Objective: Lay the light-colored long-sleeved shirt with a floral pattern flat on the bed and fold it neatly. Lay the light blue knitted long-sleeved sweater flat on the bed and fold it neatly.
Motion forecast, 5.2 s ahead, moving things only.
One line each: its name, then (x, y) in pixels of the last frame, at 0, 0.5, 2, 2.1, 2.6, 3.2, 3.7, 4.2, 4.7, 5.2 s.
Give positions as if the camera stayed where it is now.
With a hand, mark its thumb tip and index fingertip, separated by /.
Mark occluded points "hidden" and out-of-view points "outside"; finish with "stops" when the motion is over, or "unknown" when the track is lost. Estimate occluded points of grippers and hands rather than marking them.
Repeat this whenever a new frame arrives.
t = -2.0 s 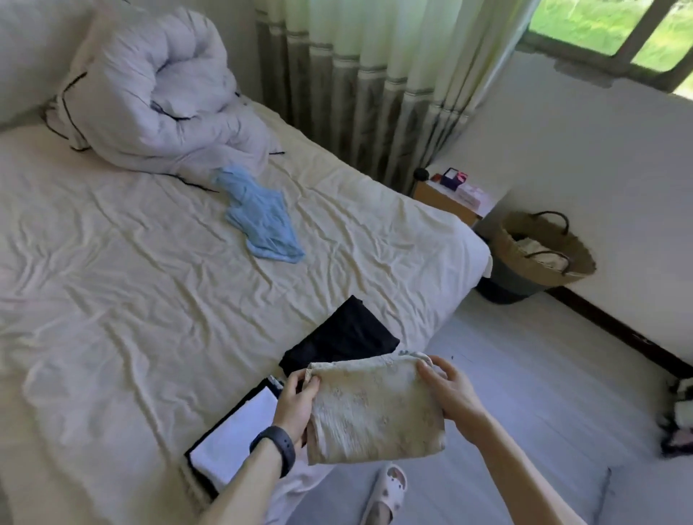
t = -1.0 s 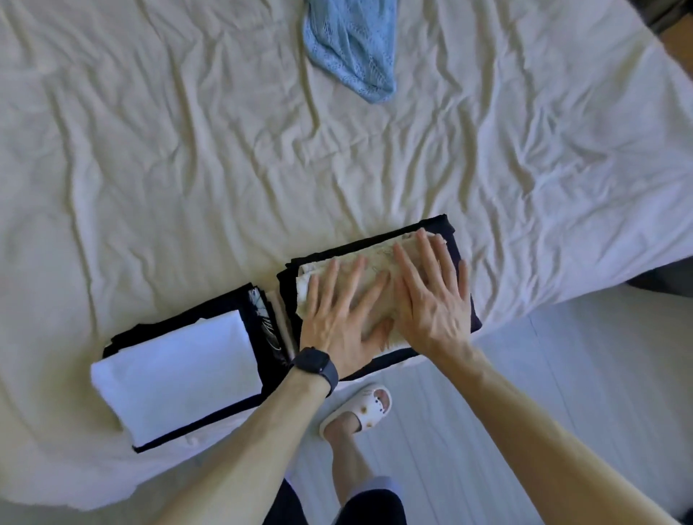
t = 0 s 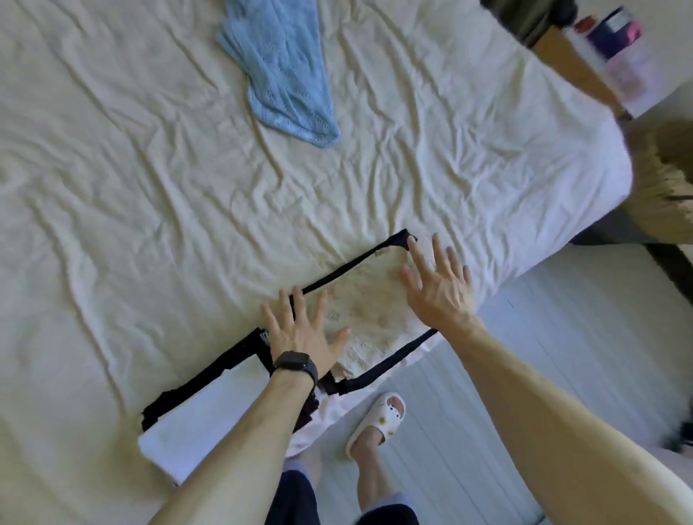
light blue knitted sweater: (279, 63) (279, 63) (279, 63) (279, 63) (279, 63) (279, 63) (279, 63) (247, 26) outside hidden
left hand: (347, 324)/(320, 284) (283, 448)/(261, 349) unknown
right hand: (401, 266)/(412, 236) outside/(618, 509) unknown

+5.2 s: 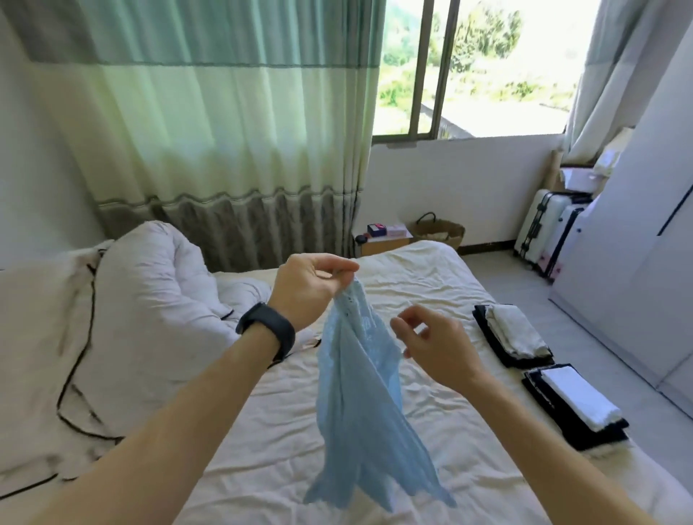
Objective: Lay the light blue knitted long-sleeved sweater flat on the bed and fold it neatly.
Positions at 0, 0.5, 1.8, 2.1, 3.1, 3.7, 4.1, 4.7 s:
light blue knitted sweater: (363, 401) (266, 409) (399, 350) (413, 366) (237, 392) (285, 432) (340, 431) (264, 431)
left hand: (353, 271)/(359, 265) (188, 225)/(188, 214) (385, 186)/(396, 185) (363, 26)/outside outside (218, 294)/(175, 219) (320, 266)/(306, 258) (34, 235)/(42, 254)
right hand: (389, 322)/(394, 327) (341, 355)/(345, 368) (375, 381)/(380, 341) (356, 267)/(427, 193) (197, 262)/(259, 222) (254, 230)/(257, 264) (316, 273)/(330, 313) (425, 339)/(421, 339)

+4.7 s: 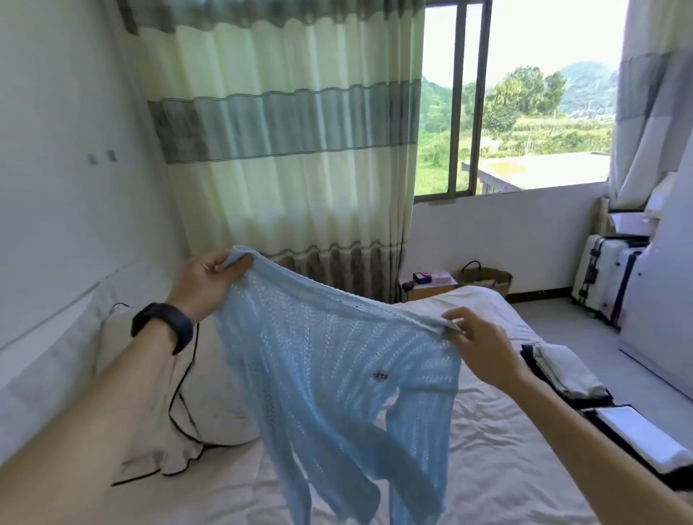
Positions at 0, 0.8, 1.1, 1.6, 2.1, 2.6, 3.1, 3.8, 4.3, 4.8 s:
light blue knitted sweater: (341, 384) (405, 491) outside outside (405, 518) (406, 518) (406, 516) (409, 520) outside outside
left hand: (251, 258)/(255, 266) (272, 427)/(274, 437) (291, 509)/(280, 518) (312, 461)/(289, 479) (336, 429)/(329, 443) (339, 450)/(338, 456) (343, 440)/(336, 438) outside outside outside
right hand: (446, 332)/(441, 328) (552, 369)/(560, 383) (632, 438)/(634, 442) (569, 426)/(575, 423) (469, 428)/(475, 432) (445, 429)/(445, 433) (421, 428)/(429, 417) outside outside outside

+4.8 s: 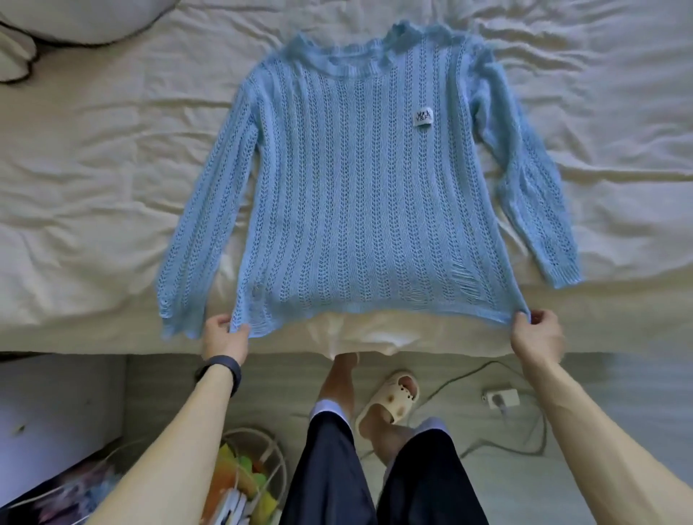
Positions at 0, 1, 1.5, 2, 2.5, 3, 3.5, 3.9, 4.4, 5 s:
light blue knitted sweater: (368, 189) (367, 191) (363, 188) (356, 188) (420, 130) (447, 112) (554, 67) (610, 59) (622, 59) (616, 52)
left hand: (247, 325)/(229, 322) (342, 341)/(353, 328) (366, 230)/(358, 197) (450, 172)/(449, 135) (488, 158)/(473, 133) (585, 91)/(579, 72) (646, 70)/(627, 70) outside outside outside
right hand: (520, 315)/(524, 318) (447, 347)/(430, 329) (390, 231)/(403, 200) (526, 212)/(541, 218) outside outside outside outside outside outside

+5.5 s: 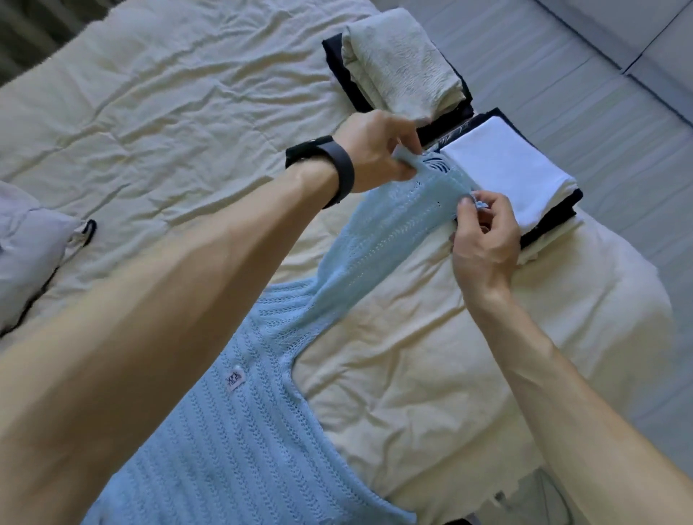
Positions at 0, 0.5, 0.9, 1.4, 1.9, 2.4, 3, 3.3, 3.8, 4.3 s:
light blue knitted sweater: (227, 433) outside (181, 495) (185, 490) (198, 482) (202, 452) (199, 449) (203, 445) (202, 455) (203, 457)
left hand: (412, 168)/(414, 153) outside/(76, 513) outside outside (208, 350)/(193, 336) (220, 301)/(210, 295) (230, 303)/(225, 305) (237, 306)/(226, 296) (234, 484)/(217, 456) outside
right hand: (466, 195)/(465, 199) outside outside outside (255, 375)/(260, 385) (278, 365)/(283, 368) (274, 357)/(279, 367) (266, 360)/(274, 371) (219, 393)/(221, 351) outside

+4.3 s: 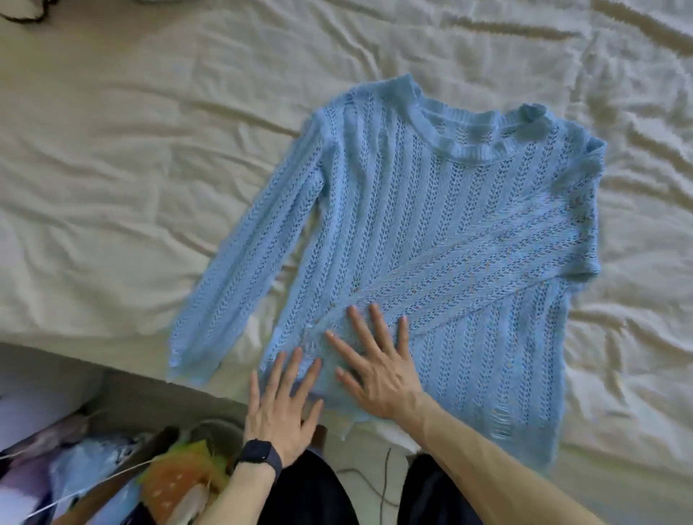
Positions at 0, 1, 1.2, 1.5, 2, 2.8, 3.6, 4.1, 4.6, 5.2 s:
light blue knitted sweater: (439, 271) (316, 289) (302, 281) (321, 277) (300, 273) (395, 289) (458, 295) (447, 298) (398, 261) (395, 255)
left hand: (319, 397)/(314, 360) (61, 306)/(48, 311) outside (47, 256)/(45, 267) (35, 260)/(40, 269) (391, 389)/(405, 377) (476, 463)/(489, 443) (330, 253)/(308, 217) (286, 223)/(288, 215) (303, 200)/(294, 211)
right hand: (338, 369)/(333, 333) (135, 213)/(128, 206) (122, 211)/(113, 200) (164, 236)/(168, 211) (133, 246)/(144, 214) (450, 368)/(447, 371) (553, 449)/(561, 440) (407, 222)/(424, 208) (360, 97)/(360, 100) (331, 100)/(336, 111)

